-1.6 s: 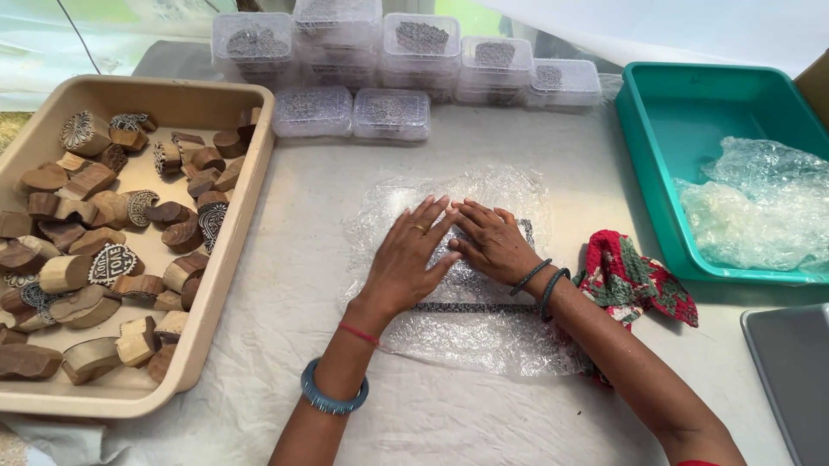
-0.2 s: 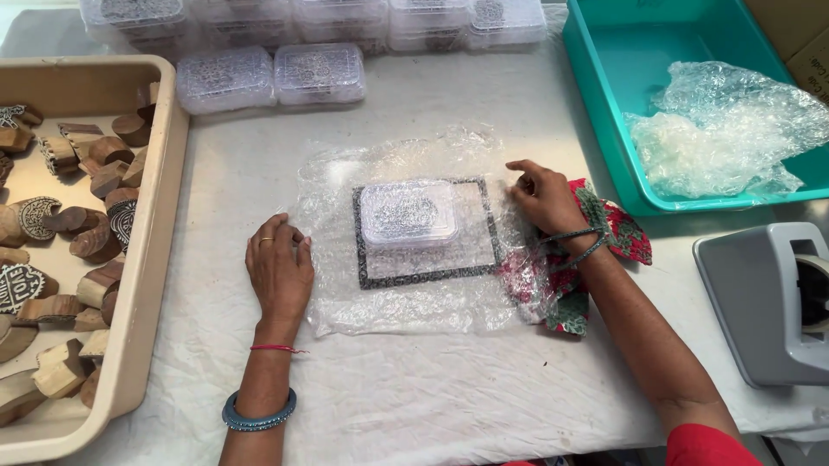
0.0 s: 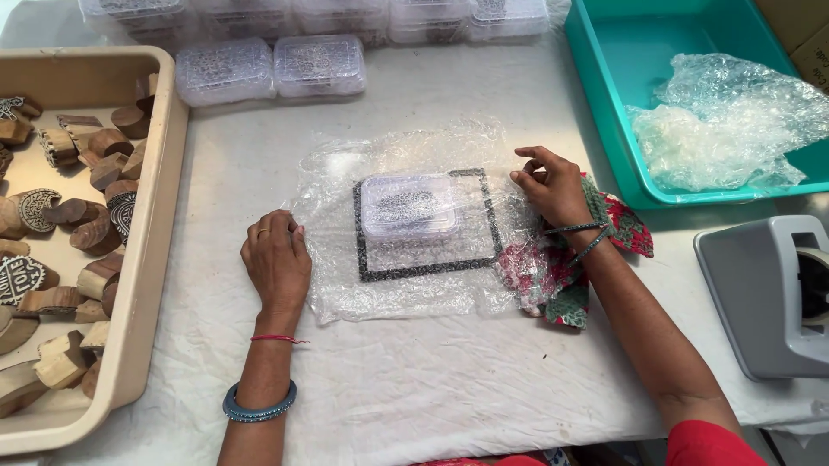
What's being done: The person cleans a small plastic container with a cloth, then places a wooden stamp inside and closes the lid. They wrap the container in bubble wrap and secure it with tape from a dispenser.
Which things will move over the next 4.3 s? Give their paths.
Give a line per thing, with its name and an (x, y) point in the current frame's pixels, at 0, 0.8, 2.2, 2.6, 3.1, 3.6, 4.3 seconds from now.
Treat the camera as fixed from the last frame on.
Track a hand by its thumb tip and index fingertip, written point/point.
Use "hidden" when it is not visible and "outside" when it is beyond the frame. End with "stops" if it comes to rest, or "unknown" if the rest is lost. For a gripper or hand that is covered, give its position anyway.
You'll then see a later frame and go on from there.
clear bubble wrap sheet: (412, 223) (419, 218) (404, 204) (418, 212) (420, 198) (418, 187) (422, 179)
left hand: (301, 230)/(293, 223) (306, 235)/(271, 216) (397, 254)/(371, 167) (330, 158)/(344, 160) (341, 233)/(314, 200) (312, 248)/(293, 218) (362, 244)/(354, 207)
right hand: (513, 175)/(515, 154) (534, 187)/(528, 164) (433, 257)/(433, 168) (475, 150)/(494, 165) (541, 150)/(543, 134) (483, 252)/(473, 212) (491, 229)/(510, 167)

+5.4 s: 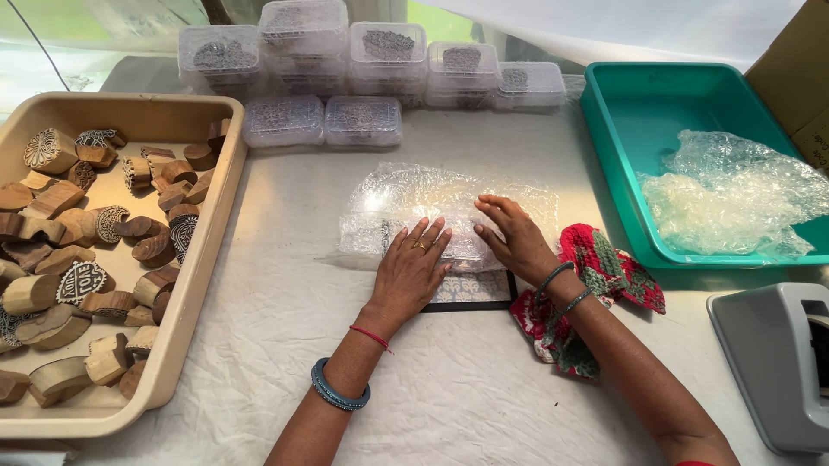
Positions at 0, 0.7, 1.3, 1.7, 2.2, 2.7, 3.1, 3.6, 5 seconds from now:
clear bubble wrap sheet: (448, 220) (450, 218) (449, 220) (440, 217) (440, 220) (443, 232) (444, 237) (441, 237) (447, 242)
left hand: (451, 264)/(448, 232) (427, 209)/(423, 210) (455, 248)/(450, 218) (453, 246)/(450, 218) (452, 247)/(449, 219) (434, 237)/(419, 210) (384, 229)/(395, 231) (419, 255)/(425, 217) (307, 259)/(295, 236)
right hand: (472, 234)/(471, 206) (477, 208)/(481, 209) (504, 199)/(498, 194) (458, 190)/(467, 174) (450, 213)/(455, 209) (452, 238)/(449, 230) (453, 240)/(449, 232) (450, 240)/(448, 231) (467, 277)/(455, 238)

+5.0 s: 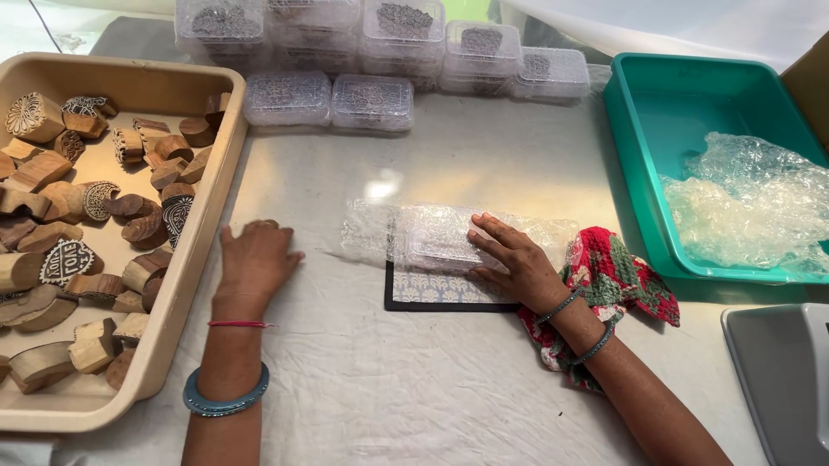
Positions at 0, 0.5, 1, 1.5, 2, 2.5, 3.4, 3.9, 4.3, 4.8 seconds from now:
left hand: (309, 252)/(298, 227) (391, 218)/(396, 191) (396, 207)/(404, 170) (468, 263)/(470, 222) stops
right hand: (474, 275)/(465, 235) (474, 275)/(468, 235) (472, 275)/(465, 237) (540, 278)/(536, 241) (517, 265)/(514, 248) (559, 231)/(566, 233) (524, 240)/(534, 240) (530, 244)/(547, 236) (537, 242)/(549, 236) (515, 240)/(530, 234)

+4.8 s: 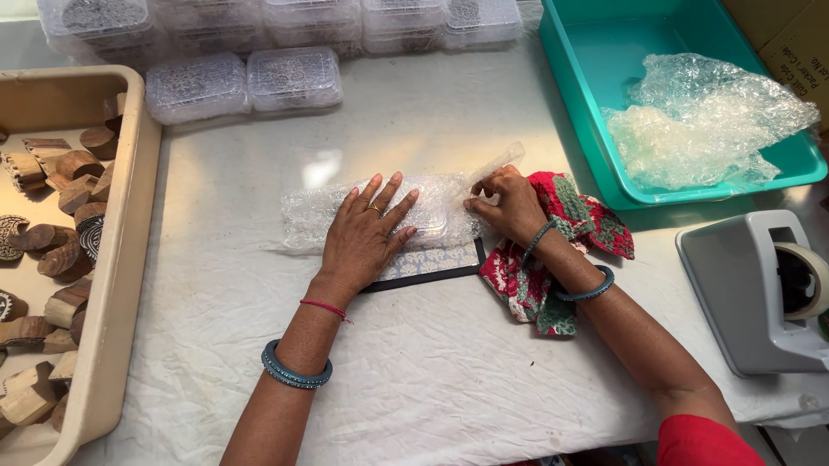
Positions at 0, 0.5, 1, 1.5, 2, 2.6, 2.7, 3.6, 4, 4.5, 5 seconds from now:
left hand: (417, 232)/(417, 193) (417, 232)/(424, 193) (418, 232)/(429, 202) (419, 234)/(428, 200) (418, 234)/(421, 206) (303, 218)/(296, 198) (364, 217)/(356, 181) (401, 242)/(392, 201) (406, 231)/(390, 186) (403, 229)/(390, 185) (390, 216)/(385, 189)
right hand: (469, 204)/(484, 195) (484, 199)/(473, 196) (543, 178)/(537, 167) (475, 235)/(463, 226) (415, 214)/(412, 173) (399, 228)/(413, 171) (398, 229)/(412, 171) (470, 248)/(480, 188) (420, 232)/(417, 175) (424, 224)/(422, 179) (426, 199)/(431, 192)

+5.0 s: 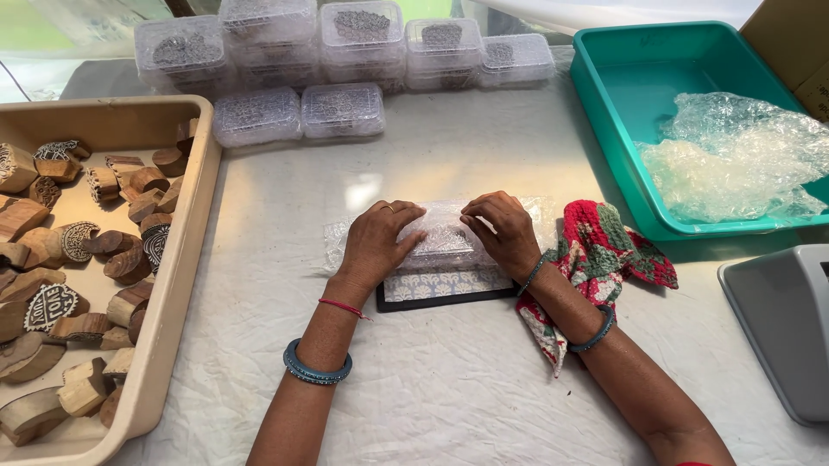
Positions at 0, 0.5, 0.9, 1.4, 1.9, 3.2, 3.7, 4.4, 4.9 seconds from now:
left hand: (425, 237)/(422, 212) (403, 222)/(409, 214) (407, 246)/(407, 235) (427, 261)/(409, 238) (426, 262)/(410, 237) (353, 221)/(362, 217) (354, 240)/(365, 218) (431, 254)/(420, 224) (429, 250)/(418, 226)
right hand: (461, 223)/(465, 216) (466, 220)/(466, 217) (475, 229)/(468, 223) (489, 235)/(481, 226) (435, 250)/(432, 207) (428, 267)/(423, 218) (428, 267)/(423, 219) (466, 264)/(483, 207) (446, 262)/(436, 207)

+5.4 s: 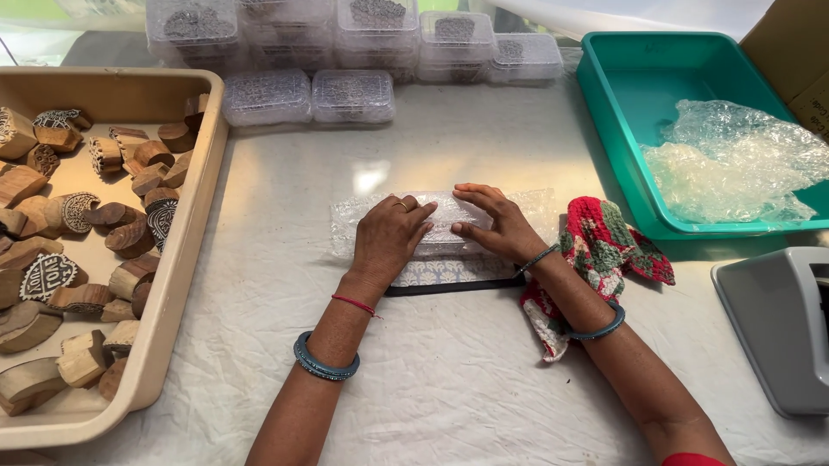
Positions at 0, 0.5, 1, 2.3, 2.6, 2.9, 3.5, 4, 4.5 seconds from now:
left hand: (432, 228)/(431, 208) (427, 229)/(420, 227) (426, 227)/(427, 216) (428, 225)/(422, 222) (426, 222)/(429, 212) (419, 223)/(426, 217) (429, 248)/(426, 230) (425, 243)/(427, 228) (423, 243)/(425, 229)
right hand: (452, 234)/(452, 197) (456, 228)/(456, 218) (461, 228)/(457, 215) (449, 213)/(457, 210) (456, 218)/(454, 210) (475, 227)/(453, 220) (481, 251)/(470, 225) (513, 255)/(511, 226) (488, 243)/(476, 225)

